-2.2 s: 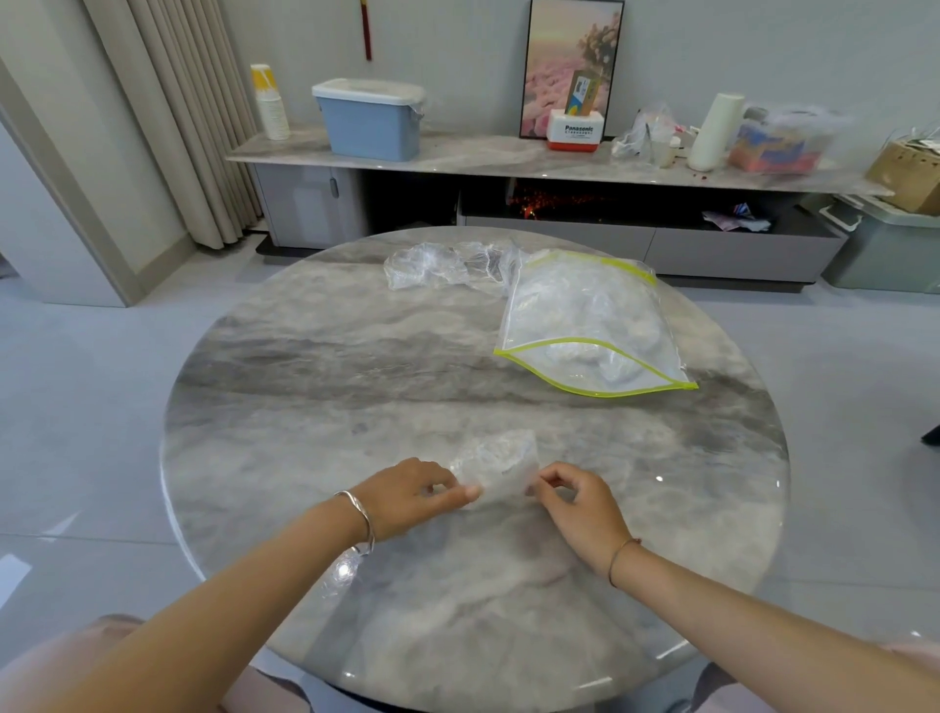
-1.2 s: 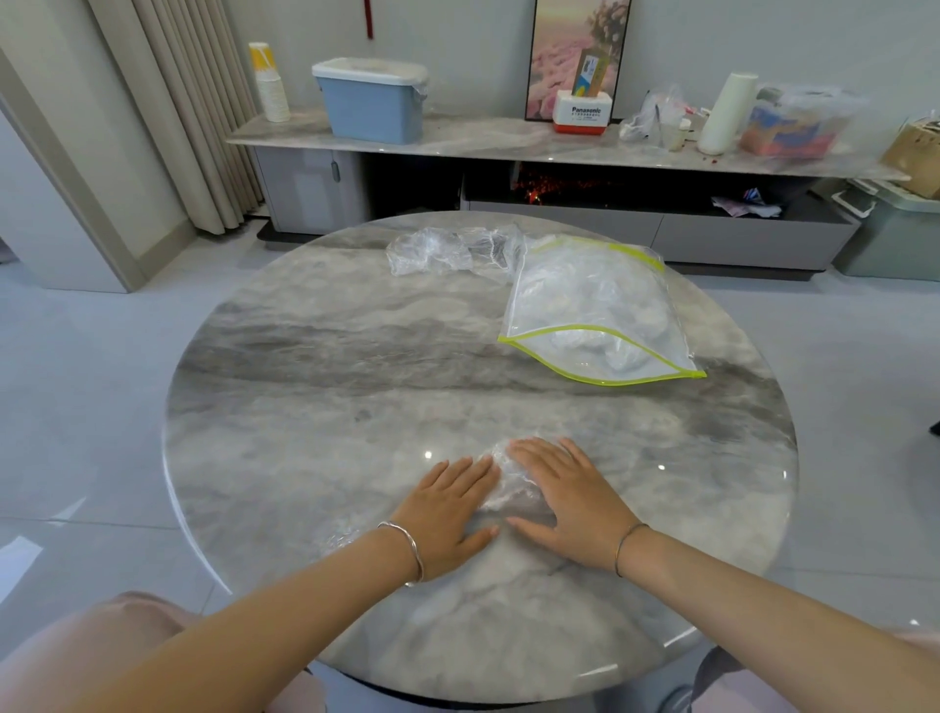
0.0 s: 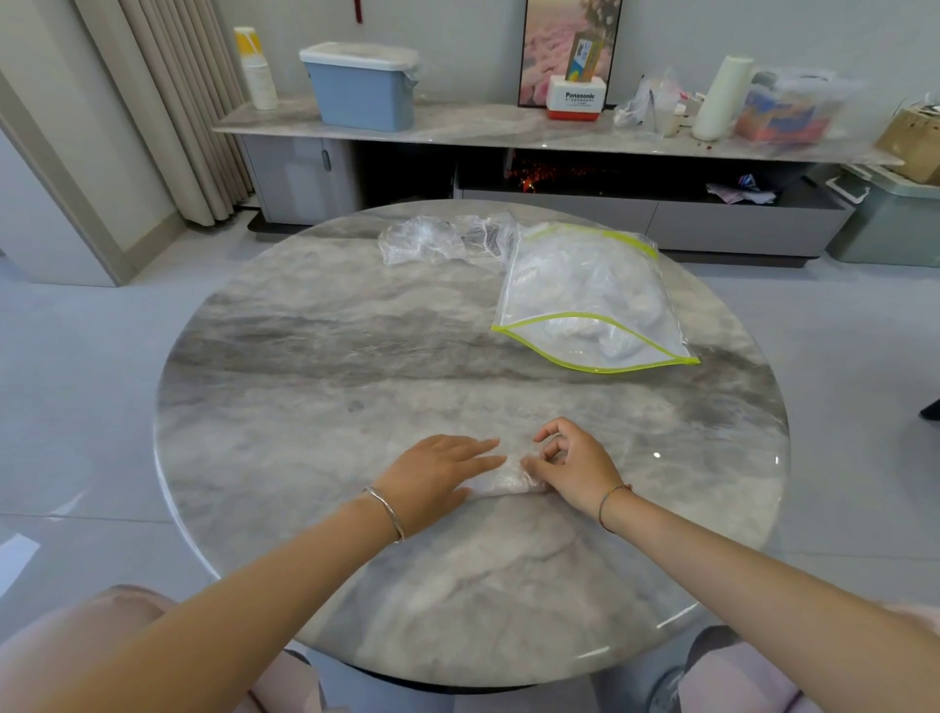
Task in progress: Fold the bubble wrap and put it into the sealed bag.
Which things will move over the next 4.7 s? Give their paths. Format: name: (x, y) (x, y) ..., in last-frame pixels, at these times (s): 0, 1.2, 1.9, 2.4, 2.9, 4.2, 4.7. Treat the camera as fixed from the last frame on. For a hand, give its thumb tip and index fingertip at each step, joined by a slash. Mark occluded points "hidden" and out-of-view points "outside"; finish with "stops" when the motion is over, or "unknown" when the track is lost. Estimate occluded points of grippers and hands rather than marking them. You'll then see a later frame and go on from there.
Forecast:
clear crinkled plastic wrap: (502, 478) (491, 471) (497, 472) (518, 442) hidden hidden hidden
left hand: (464, 500)/(499, 461) (470, 490)/(482, 463) (482, 469)/(470, 444) (512, 414)/(504, 414) (525, 346)/(494, 292) (443, 295)/(423, 275) (437, 262)/(421, 236)
right hand: (523, 459)/(536, 445) (509, 478)/(497, 478) (507, 463)/(521, 445) (521, 441)/(529, 421) (575, 377)/(564, 342) (502, 336)/(485, 323) (470, 258)/(472, 231)

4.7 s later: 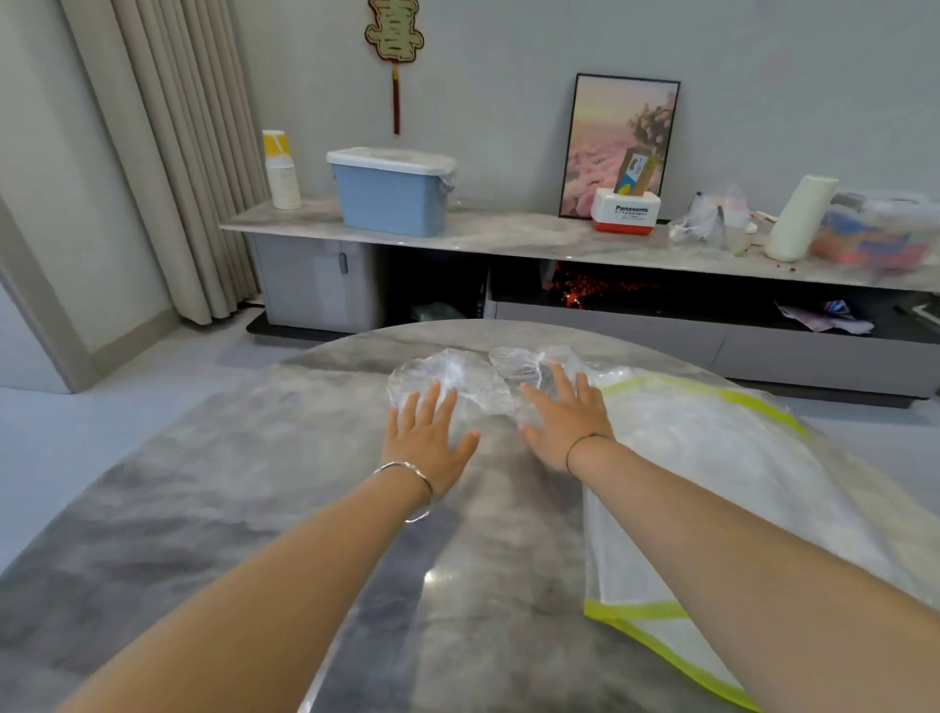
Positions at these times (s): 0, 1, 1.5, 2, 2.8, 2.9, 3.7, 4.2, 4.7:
clear crinkled plastic wrap: (536, 373) outside outside outside outside outside outside outside outside
clear crinkled plastic wrap: (445, 384) (321, 710) outside stops
left hand: (472, 427)/(450, 383) outside/(323, 710) outside outside outside outside outside unknown
right hand: (522, 419)/(523, 377) outside outside outside outside outside outside outside outside

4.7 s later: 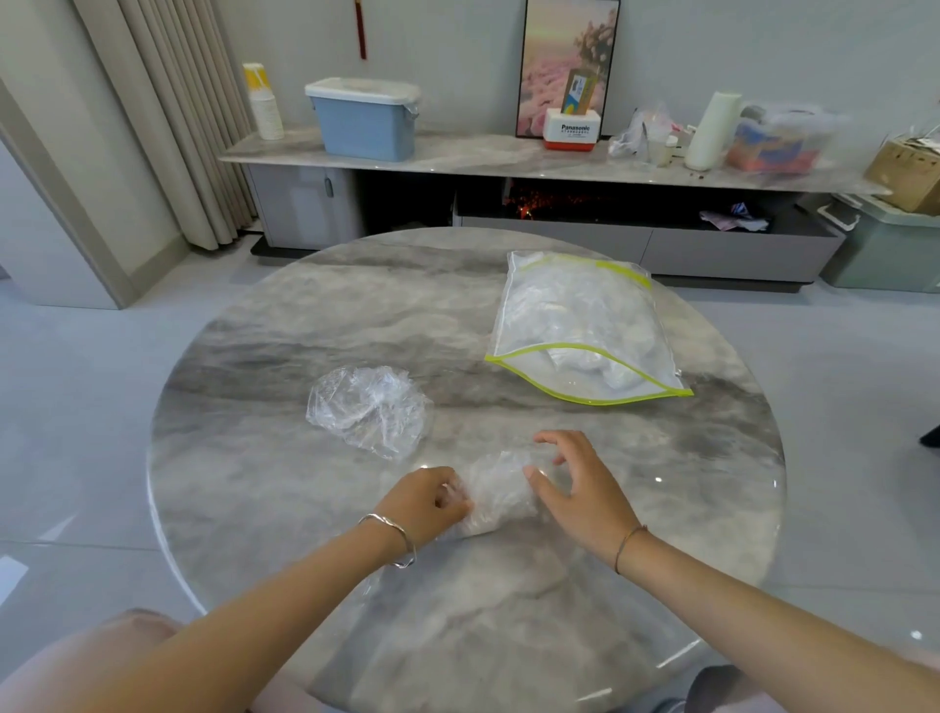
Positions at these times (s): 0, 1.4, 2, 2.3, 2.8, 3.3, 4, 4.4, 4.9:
clear crinkled plastic wrap: (502, 485) (496, 492) (496, 505) (502, 511) (497, 514) (501, 516) (506, 509) (502, 512) (530, 448)
left hand: (468, 501)/(462, 501) (458, 544)/(466, 522) (471, 503)/(473, 460) (486, 529)/(491, 496) (494, 553)/(497, 487) (489, 567)/(499, 496) (500, 511)/(482, 516) (506, 510)/(492, 479) (524, 436)/(519, 435)
right hand: (526, 466)/(529, 444) (523, 524)/(517, 510) (521, 497)/(536, 507) (526, 499)/(534, 483) (515, 531)/(507, 525) (536, 519)/(520, 494) (510, 511)/(526, 512) (505, 515)/(520, 507) (529, 464)/(534, 449)

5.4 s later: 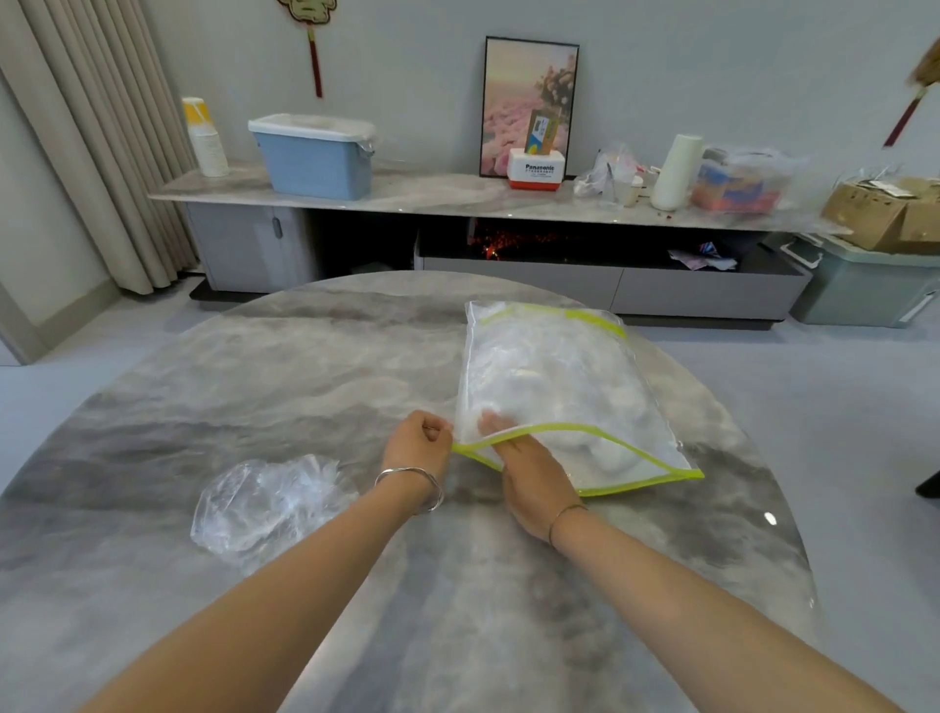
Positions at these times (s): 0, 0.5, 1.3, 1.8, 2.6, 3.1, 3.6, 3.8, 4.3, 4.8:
clear crinkled plastic wrap: (272, 509) (272, 509) (430, 560) (479, 602) (479, 647) (483, 651) (439, 658) (437, 637) (436, 595) (450, 637)
left hand: (447, 424)/(449, 428) (451, 436)/(453, 423) (399, 535)/(397, 524) outside/(434, 609) (403, 681)/(411, 614) (461, 681)/(470, 595) (409, 679)/(439, 584) (355, 687)/(405, 581) outside/(413, 624) (396, 649)/(381, 630)
right hand: (512, 460)/(482, 415) (513, 448)/(503, 434) (422, 639)/(458, 519) (554, 680)/(528, 643) (543, 620)/(581, 673) (503, 636)/(500, 577) (483, 685)/(472, 588) outside/(434, 686) (482, 656)/(478, 661) (500, 627)/(518, 630)

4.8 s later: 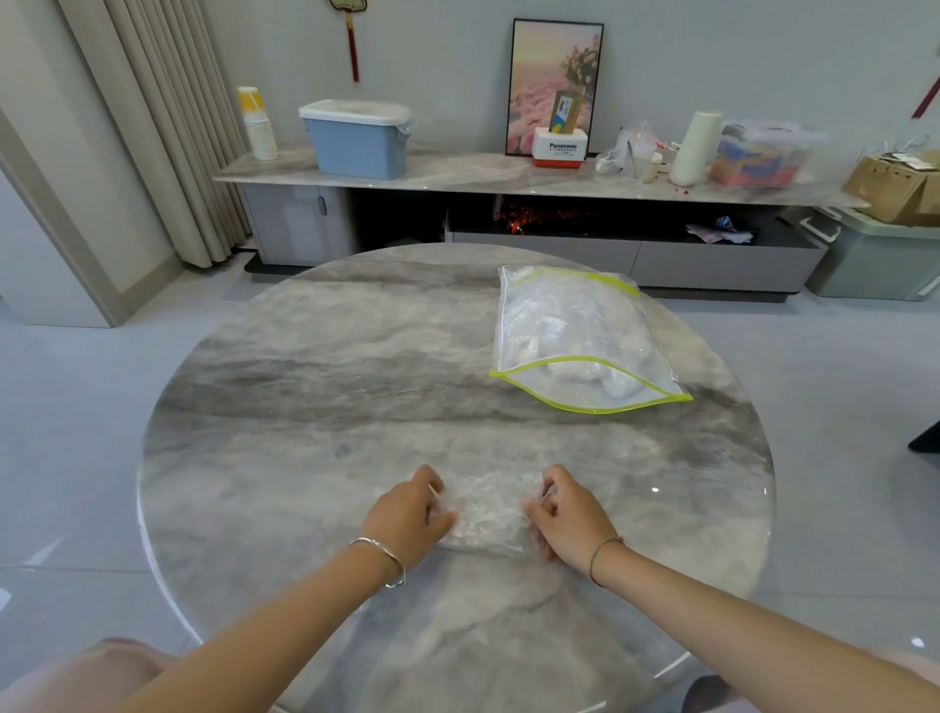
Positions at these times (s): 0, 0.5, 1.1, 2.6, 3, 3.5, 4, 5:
clear crinkled plastic wrap: (489, 512) (493, 518) (496, 515) (482, 522) (487, 519) (496, 483) hidden hidden
clear zip bag with yellow-green seal: (577, 338) (577, 338) (577, 338) (577, 338) (577, 338) (577, 338) (580, 334) (503, 377)
left hand: (452, 508)/(441, 495) (482, 545)/(480, 504) (468, 519)/(465, 514) (469, 543)/(481, 511) (476, 512)/(452, 523) (489, 470)/(487, 470) (513, 361)/(500, 387) (389, 412)/(392, 425)
right hand: (527, 497)/(541, 498) (500, 538)/(501, 507) (524, 521)/(523, 532) (489, 555)/(496, 530) (493, 516)/(514, 514) (504, 485)/(513, 461) (562, 407)/(552, 377) (557, 488)/(540, 478)

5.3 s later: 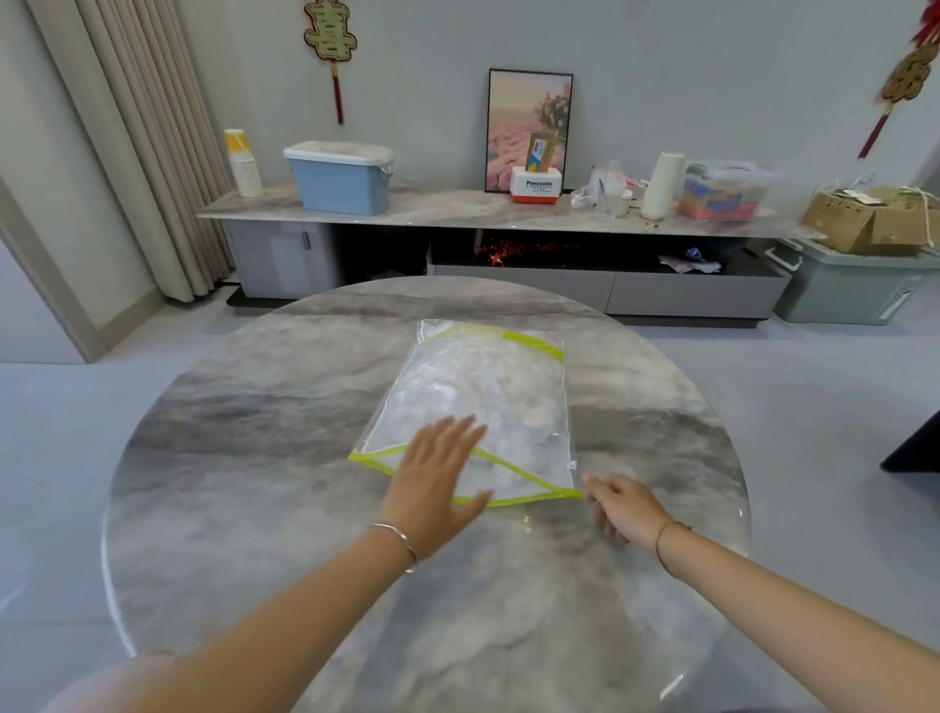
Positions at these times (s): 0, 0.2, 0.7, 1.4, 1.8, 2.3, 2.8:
clear zip bag with yellow-green seal: (477, 412) (473, 409) (454, 358) (480, 338) (508, 347) (516, 361) (505, 391)
left hand: (489, 486)/(479, 428) (533, 528)/(533, 479) (519, 337)/(515, 344) (569, 261)/(556, 260) (525, 295)/(510, 294) (464, 309)/(447, 314) (394, 429)/(382, 438)
right hand: (580, 473)/(592, 501) (565, 480)/(563, 505) (551, 334)/(551, 334) (574, 274)/(574, 278) (589, 288)/(588, 281) (544, 318)/(532, 294) (551, 450)/(530, 442)

